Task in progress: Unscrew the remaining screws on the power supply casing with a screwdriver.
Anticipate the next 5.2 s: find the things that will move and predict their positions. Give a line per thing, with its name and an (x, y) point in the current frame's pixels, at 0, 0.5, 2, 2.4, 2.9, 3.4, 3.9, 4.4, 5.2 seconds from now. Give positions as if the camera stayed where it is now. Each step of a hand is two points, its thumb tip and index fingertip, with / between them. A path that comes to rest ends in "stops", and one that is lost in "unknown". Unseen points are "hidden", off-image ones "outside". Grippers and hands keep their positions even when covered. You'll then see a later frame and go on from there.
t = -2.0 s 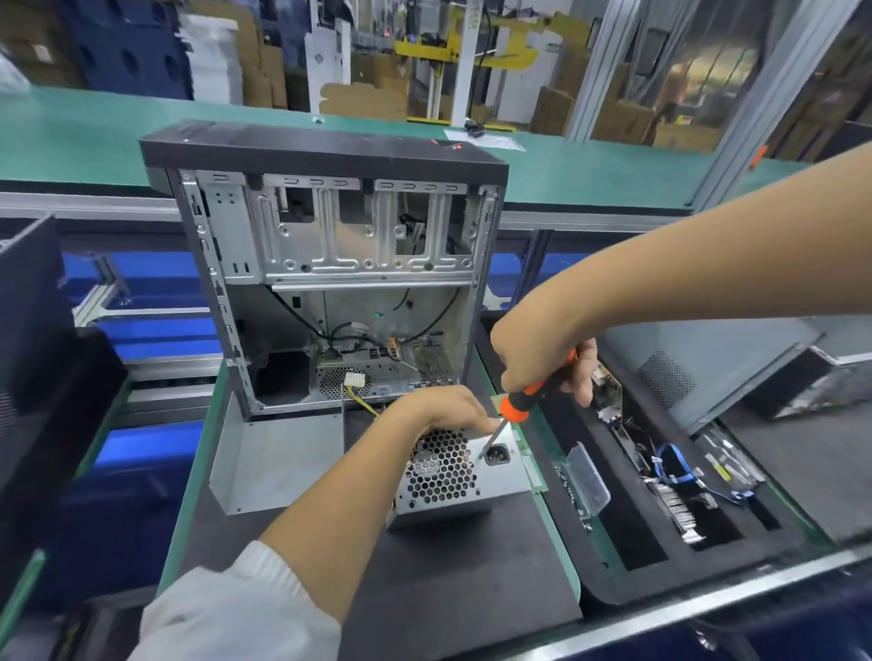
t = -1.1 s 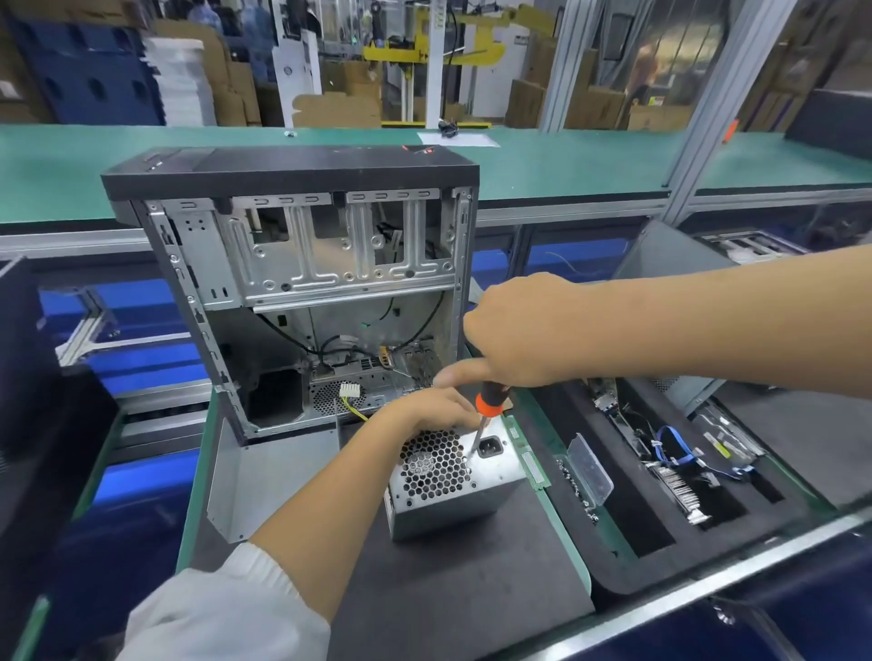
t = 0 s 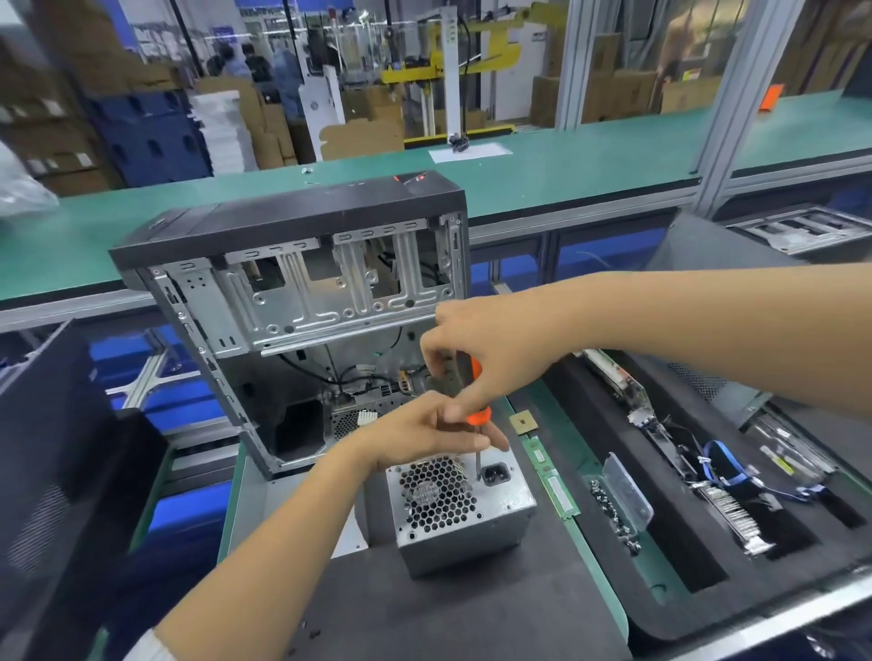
orange and black screwdriver: (478, 409) (476, 407) (482, 403) (478, 404) (484, 402) (496, 393) (493, 374) (516, 368) (535, 415)
left hand: (480, 443)/(498, 428) (486, 432)/(498, 426) (488, 425)/(496, 419) (492, 430)/(484, 421) (493, 460)/(476, 438) (489, 476)/(480, 471) (469, 466)/(480, 472) (486, 471)/(481, 463) (475, 464)/(475, 458)
right hand: (443, 410)/(439, 372) (470, 381)/(441, 368) (481, 373)/(454, 370) (460, 370)/(458, 360) (467, 382)/(463, 381) (480, 375)/(476, 371) (482, 352)/(474, 345) (491, 350)/(496, 329) (504, 388)/(525, 374)

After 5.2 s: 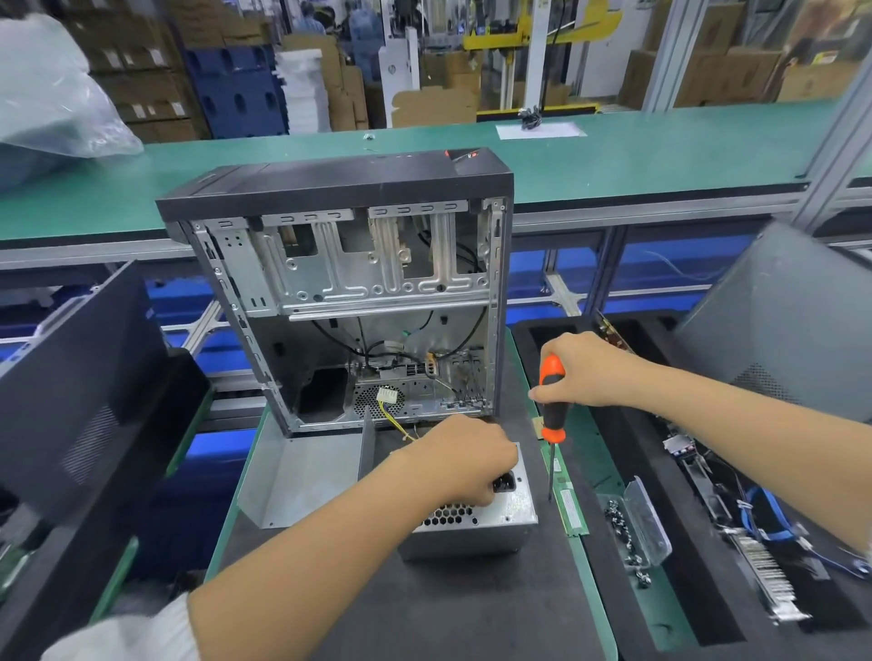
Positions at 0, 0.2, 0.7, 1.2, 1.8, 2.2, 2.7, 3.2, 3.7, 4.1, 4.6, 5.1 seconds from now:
orange and black screwdriver: (553, 427) (542, 421) (531, 423) (547, 430) (563, 444) (560, 442) (562, 444) (563, 444) (569, 450) (563, 449) (564, 445) (544, 441)
left hand: (481, 465)/(481, 459) (483, 474)/(480, 459) (481, 468)/(500, 454) (480, 471)/(490, 463) (481, 474)/(482, 468) (478, 466)/(482, 465) (474, 465)/(487, 460) (476, 463)/(501, 442) (486, 484)/(474, 491) (482, 512)/(490, 481) (424, 416)/(441, 394) (297, 553)/(294, 539)
right hand: (525, 392)/(551, 380) (510, 387)/(537, 375) (501, 393)/(528, 375) (519, 396)/(545, 382) (535, 410)/(559, 398) (534, 405)/(557, 394) (531, 410)/(558, 399) (533, 410)/(560, 397) (537, 415)/(562, 402) (532, 414)/(556, 402) (534, 405)/(560, 395) (528, 397)/(543, 409)

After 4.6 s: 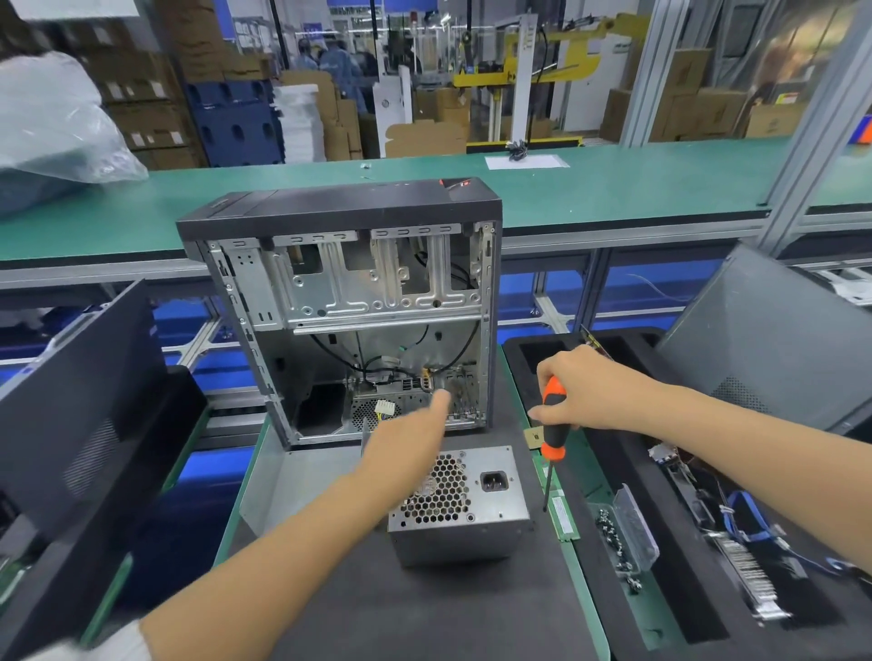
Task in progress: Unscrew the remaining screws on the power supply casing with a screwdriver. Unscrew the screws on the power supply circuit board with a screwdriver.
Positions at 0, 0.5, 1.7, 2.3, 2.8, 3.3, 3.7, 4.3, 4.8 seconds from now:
orange and black screwdriver: (553, 446) (535, 444) (541, 512) (534, 578) (550, 533) (524, 550) (527, 535) (516, 472) (480, 445)
metal power supply unit: (458, 506) (458, 506) (455, 512) (460, 537) (462, 535) (465, 534) (465, 535) (461, 544) (455, 547)
small black cooling fan: hidden hidden hidden (447, 556) (451, 568) (457, 562) (458, 562) (429, 501) (316, 474)
left hand: (422, 423)/(438, 402) (297, 562)/(295, 547) (422, 501)/(417, 494) (434, 600)/(427, 550) (465, 560)/(462, 560) (465, 532)/(459, 552) (467, 531)/(458, 548) (429, 459)/(435, 475) (318, 477)/(324, 472)
right hand: (525, 409)/(549, 400) (519, 404)/(533, 415) (495, 485)/(500, 467) (515, 588)/(525, 567) (531, 547)/(532, 540) (515, 561)/(533, 560) (518, 545)/(534, 547) (492, 487)/(503, 486) (456, 454)/(458, 456)

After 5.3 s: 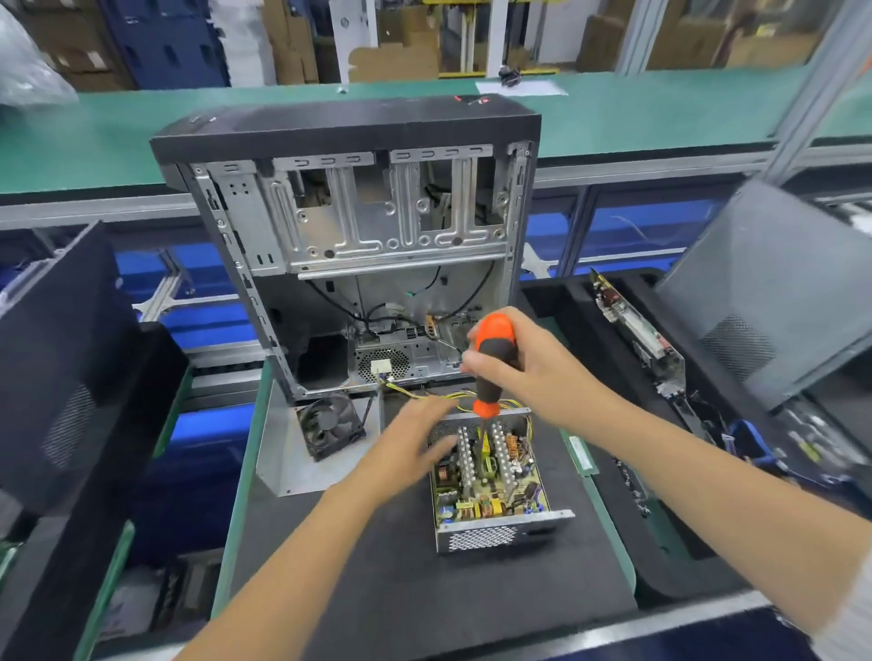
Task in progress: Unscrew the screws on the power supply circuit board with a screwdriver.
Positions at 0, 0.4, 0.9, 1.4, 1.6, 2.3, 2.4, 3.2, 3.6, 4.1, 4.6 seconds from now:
orange and black screwdriver: (488, 395) (489, 400) (433, 405) (421, 407) (420, 406) (421, 410) (421, 409) (424, 414) stops
left hand: (453, 436)/(460, 405) (421, 427)/(446, 420) (405, 479)/(422, 448) (426, 472)/(432, 448) (425, 471)/(430, 445) (426, 472)/(421, 458) stops
right hand: (460, 354)/(474, 343) (469, 383)/(482, 358) (412, 408)/(416, 377) (404, 409)/(412, 382) (404, 410)/(409, 382) (404, 413)/(408, 385) (405, 411)/(410, 383) (409, 418)/(411, 389) stops

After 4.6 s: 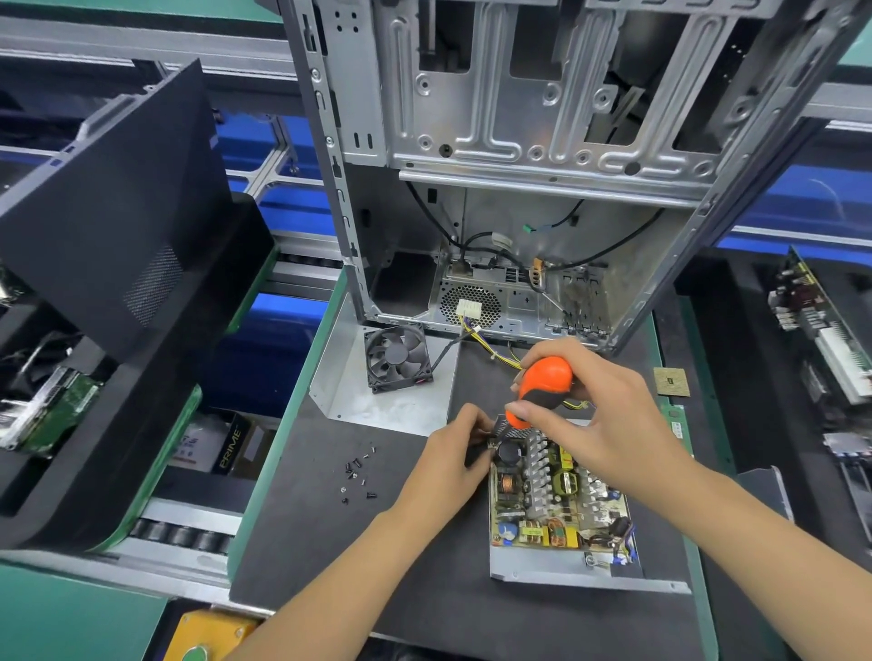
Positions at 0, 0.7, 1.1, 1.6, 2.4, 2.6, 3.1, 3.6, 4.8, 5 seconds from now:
orange and black screwdriver: (526, 409) (518, 407) (511, 393) (521, 414) (525, 411) (524, 399) (513, 407) (517, 396) (552, 523) (542, 529)
left hand: (491, 446)/(489, 434) (519, 429)/(513, 426) (528, 421)/(545, 399) (539, 425)/(559, 395) (537, 428)/(554, 410) (539, 432)/(557, 404) (519, 428)/(534, 379) (469, 409)/(493, 397) (482, 523)/(486, 522) (489, 537)/(494, 527)
right hand: (508, 405)/(518, 367) (529, 412)/(502, 417) (509, 397)/(505, 377) (512, 391)/(507, 370) (547, 393)/(519, 372) (508, 415)/(531, 358) (534, 398)/(501, 368) (518, 385)/(511, 381) (526, 510)/(536, 493) (520, 520)/(516, 494)

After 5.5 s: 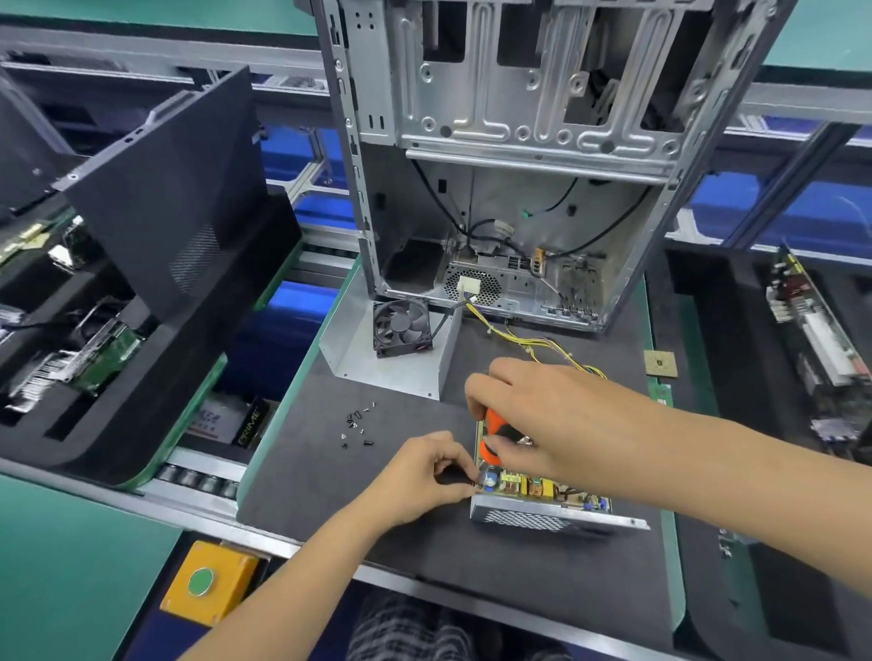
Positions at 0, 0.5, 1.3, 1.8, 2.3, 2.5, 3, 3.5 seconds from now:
orange and black screwdriver: (495, 444) (490, 436) (501, 445) (500, 460) (499, 448) (511, 428) (499, 454) (501, 451)
left hand: (475, 489)/(476, 481) (475, 476)/(474, 467) (513, 467)/(497, 465) (491, 471)/(463, 455) (492, 466)/(493, 456) (509, 471)/(489, 458) (510, 472)/(503, 463) (511, 477)/(525, 465)
right hand: (475, 433)/(471, 412) (457, 446)/(482, 411) (469, 434)/(512, 405) (475, 428)/(487, 415) (518, 431)/(469, 435) (463, 455)/(503, 398) (488, 446)/(477, 419) (477, 412)/(499, 384)

